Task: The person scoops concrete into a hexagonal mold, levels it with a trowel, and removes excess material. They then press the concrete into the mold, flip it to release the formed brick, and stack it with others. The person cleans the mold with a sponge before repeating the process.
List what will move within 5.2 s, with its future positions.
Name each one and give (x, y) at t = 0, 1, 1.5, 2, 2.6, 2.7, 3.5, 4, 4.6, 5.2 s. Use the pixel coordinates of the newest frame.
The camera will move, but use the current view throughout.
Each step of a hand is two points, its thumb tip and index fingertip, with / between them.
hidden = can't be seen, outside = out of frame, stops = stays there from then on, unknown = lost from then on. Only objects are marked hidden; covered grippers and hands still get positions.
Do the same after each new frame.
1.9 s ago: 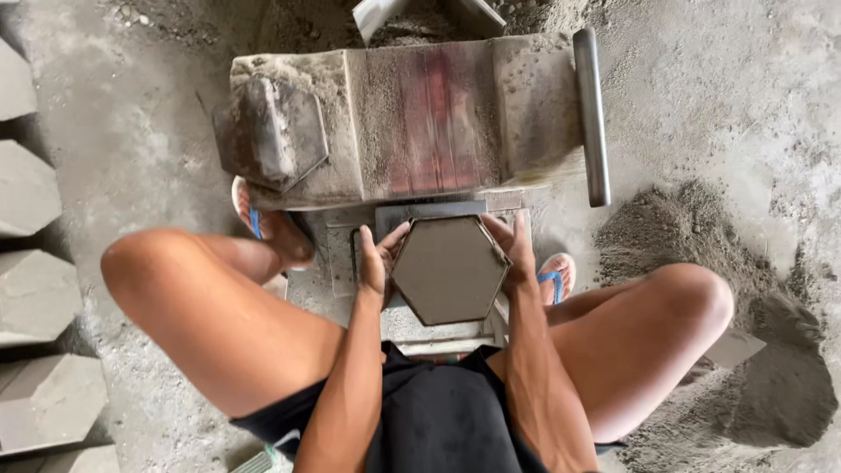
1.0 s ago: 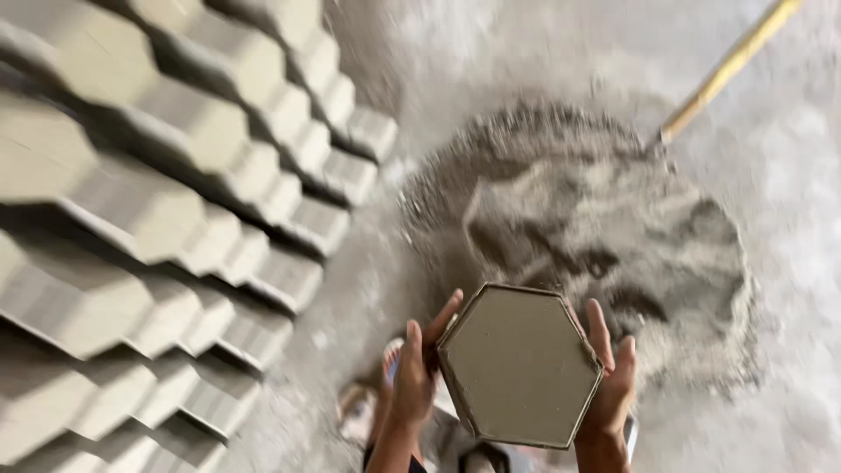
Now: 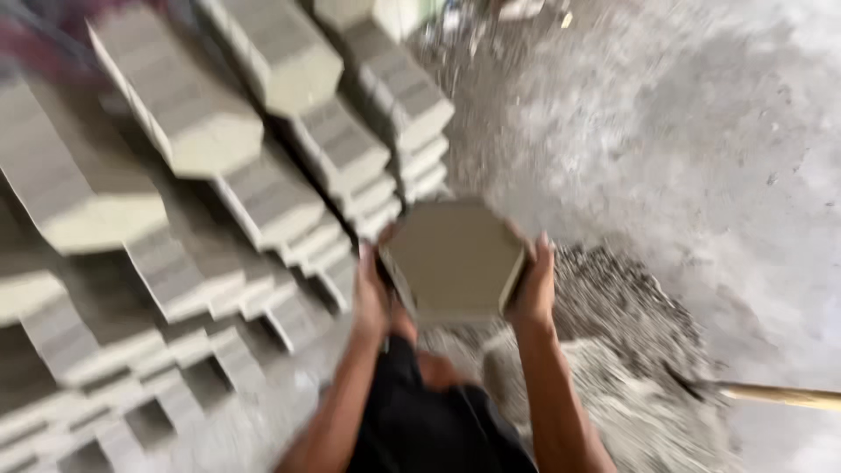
hexagonal concrete brick: (452, 260) outside outside outside outside outside outside outside outside outside
black hexagonal base plate: hidden hidden outside outside outside outside outside outside outside (478, 216)
left hand: (366, 249)/(394, 230) outside outside outside outside outside outside outside outside (492, 264)/(480, 249)
right hand: (547, 241)/(505, 224) outside outside outside outside outside outside outside outside (451, 161)/(440, 174)

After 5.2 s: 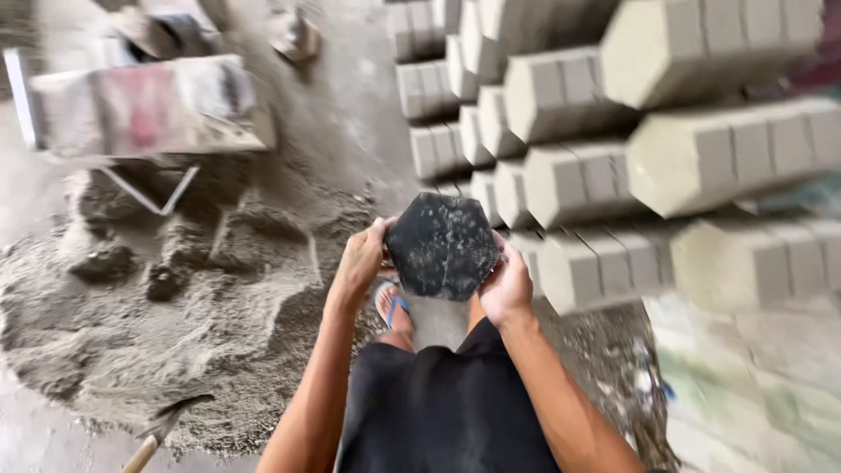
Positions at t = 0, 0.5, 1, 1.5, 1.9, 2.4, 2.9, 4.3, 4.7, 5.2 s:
black hexagonal base plate: (443, 246) (340, 65) outside outside (2, 29) (124, 93) (135, 93) stops
square metal mold with hexagonal cavity: (155, 37) (155, 37) (155, 37) (155, 37) (155, 37) (155, 37) (155, 37) (152, 34) (107, 39) (135, 100)
left hand: (392, 223)/(410, 227) (263, 71)/(261, 64) outside outside outside/(35, 37) (117, 78)/(145, 95) (125, 70)/(151, 89) (199, 34)/(215, 41) (166, 41)/(173, 48) (174, 96)/(181, 104)
right hand: (506, 251)/(499, 237) (360, 40)/(366, 30) outside outside outside (94, 85)/(92, 96) (104, 82)/(91, 93) (84, 36)/(90, 33) (21, 33)/(37, 37) (64, 110)/(66, 109)

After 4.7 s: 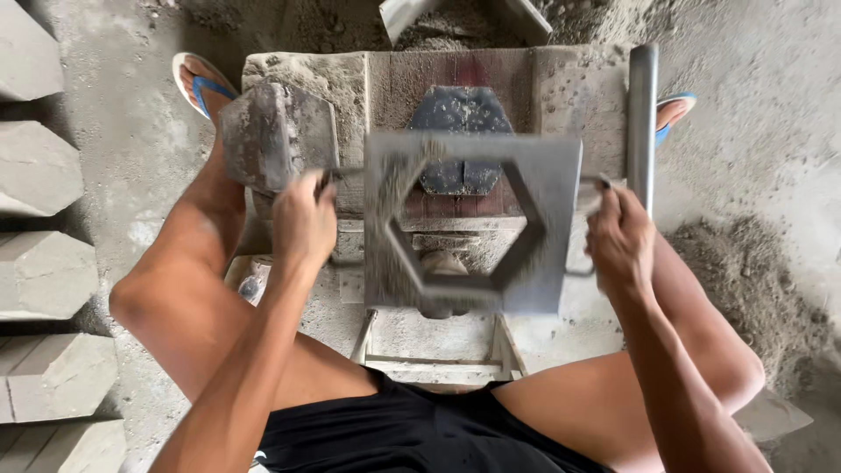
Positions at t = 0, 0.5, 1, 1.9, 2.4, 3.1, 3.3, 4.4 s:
square metal mold with hexagonal cavity: (469, 223) (462, 127) (458, 134) stops
metal scraper plate: (405, 16) (405, 16) outside outside outside outside outside (365, 65)
metal scraper plate: (526, 18) (526, 18) outside outside outside outside outside (577, 129)
left hand: (329, 197)/(328, 192) (341, 87)/(330, 69) outside outside outside/(405, 0) (399, 31)/(397, 24) outside/(395, 15) (355, 98)/(348, 106)
right hand: (613, 200)/(589, 205) (582, 89)/(583, 102) outside outside outside/(502, 13) (561, 3)/(550, 29) outside (586, 94)/(601, 114)

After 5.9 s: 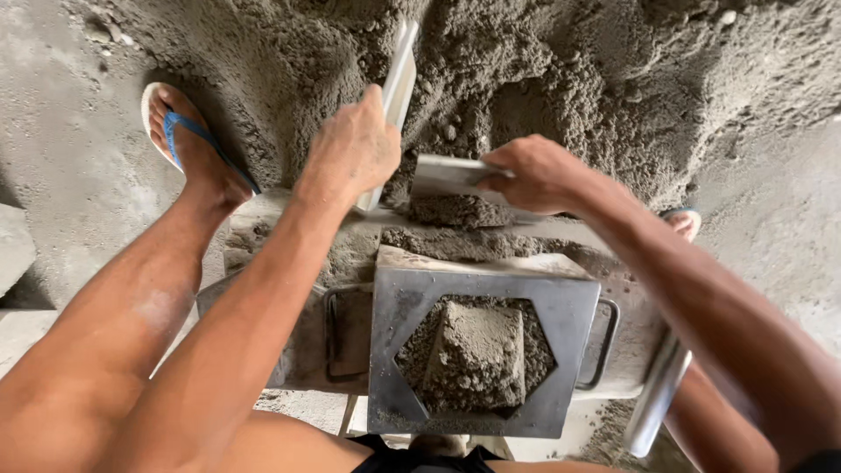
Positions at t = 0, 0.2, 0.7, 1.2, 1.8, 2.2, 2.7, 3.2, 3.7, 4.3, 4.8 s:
metal scraper plate: (392, 105) (371, 115) (412, 275) (450, 367) (523, 389) (399, 322) (448, 363) (509, 409) (542, 170) (466, 129) (466, 129)
metal scraper plate: (467, 187) (474, 198) (452, 342) (517, 367) (477, 411) (526, 270) (526, 359) (468, 408) (674, 306) (565, 138) (565, 138)
left hand: (390, 143)/(382, 128) (369, 149)/(360, 134) (383, 402)/(385, 329) (438, 461)/(435, 416) (465, 427)/(525, 410) (381, 415)/(376, 359) (445, 466)/(434, 409) (457, 445)/(509, 425) (493, 213)/(494, 205) (448, 147)/(428, 149) (341, 304)/(332, 301)
right hand: (485, 190)/(498, 204) (489, 203)/(507, 216) (519, 396)/(496, 398) (535, 472)/(541, 410) (534, 459)/(523, 441) (570, 338)/(570, 339) (523, 467)/(528, 423) (533, 457)/(518, 445) (674, 345)/(659, 339) (620, 209)/(629, 228) (597, 380)/(592, 382)

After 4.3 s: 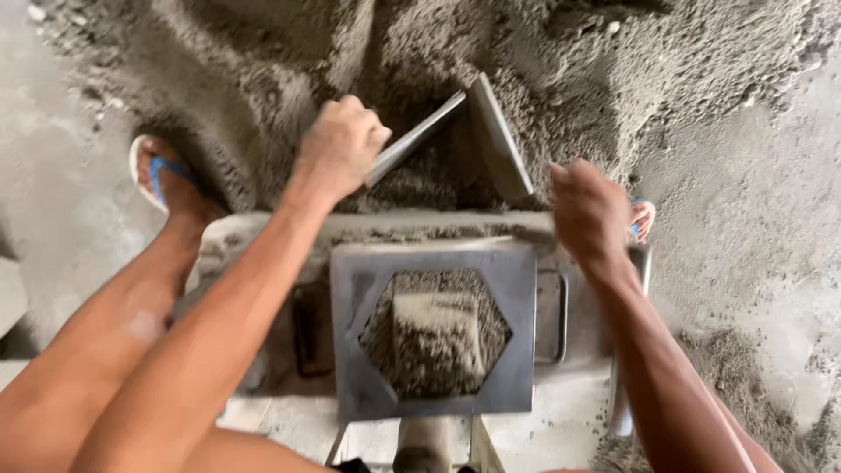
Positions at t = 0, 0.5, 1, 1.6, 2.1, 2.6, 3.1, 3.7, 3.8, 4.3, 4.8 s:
steel pipe: (628, 355) (628, 355) (628, 355) (628, 355) (631, 349) (634, 345) outside outside outside (567, 457) (461, 436)
wooden hexagonal tamper: (246, 390) (246, 390) (246, 390) (189, 414) (322, 396) (450, 343) (445, 340) (453, 346) (447, 341) (443, 356) (442, 357)
left hand: (389, 148)/(374, 154) (309, 301)/(301, 300) (103, 410)/(65, 384) (151, 466)/(118, 450) outside/(315, 454) (529, 432)/(508, 368) (516, 416)/(498, 361) (397, 398)/(384, 366) stops
right hand: (548, 187)/(561, 204) (562, 355)/(560, 362) (34, 457)/(50, 450) outside (567, 394)/(590, 355) (627, 339)/(651, 324) outside outside outside outside outside

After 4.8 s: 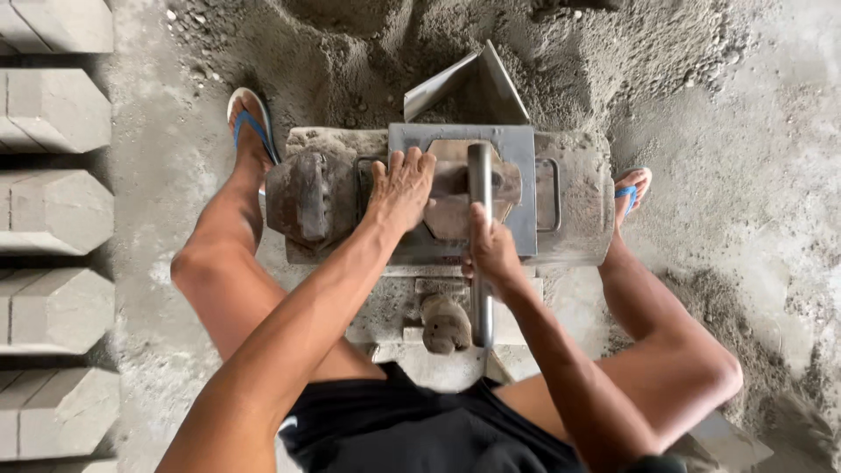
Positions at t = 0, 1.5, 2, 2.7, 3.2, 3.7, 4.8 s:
steel pipe: (481, 243) (553, 225) stops
wooden hexagonal tamper: (465, 188) (361, 160) (165, 348) (165, 315) hidden hidden hidden
flat metal scoop blade: (727, 443) (727, 443) (727, 443) (727, 443) (727, 443) (721, 430) (704, 418)
left hand: (431, 212)/(424, 178) (386, 182)/(370, 135) (209, 332)/(180, 320) (394, 208)/(372, 166) (499, 176)/(492, 135) outside/(798, 395) outside/(819, 373)
right hand: (501, 212)/(479, 236) (414, 156)/(403, 130) (184, 340)/(174, 310) (475, 218)/(508, 195) (592, 242)/(593, 212) (725, 431)/(726, 445) (691, 425)/(693, 434)

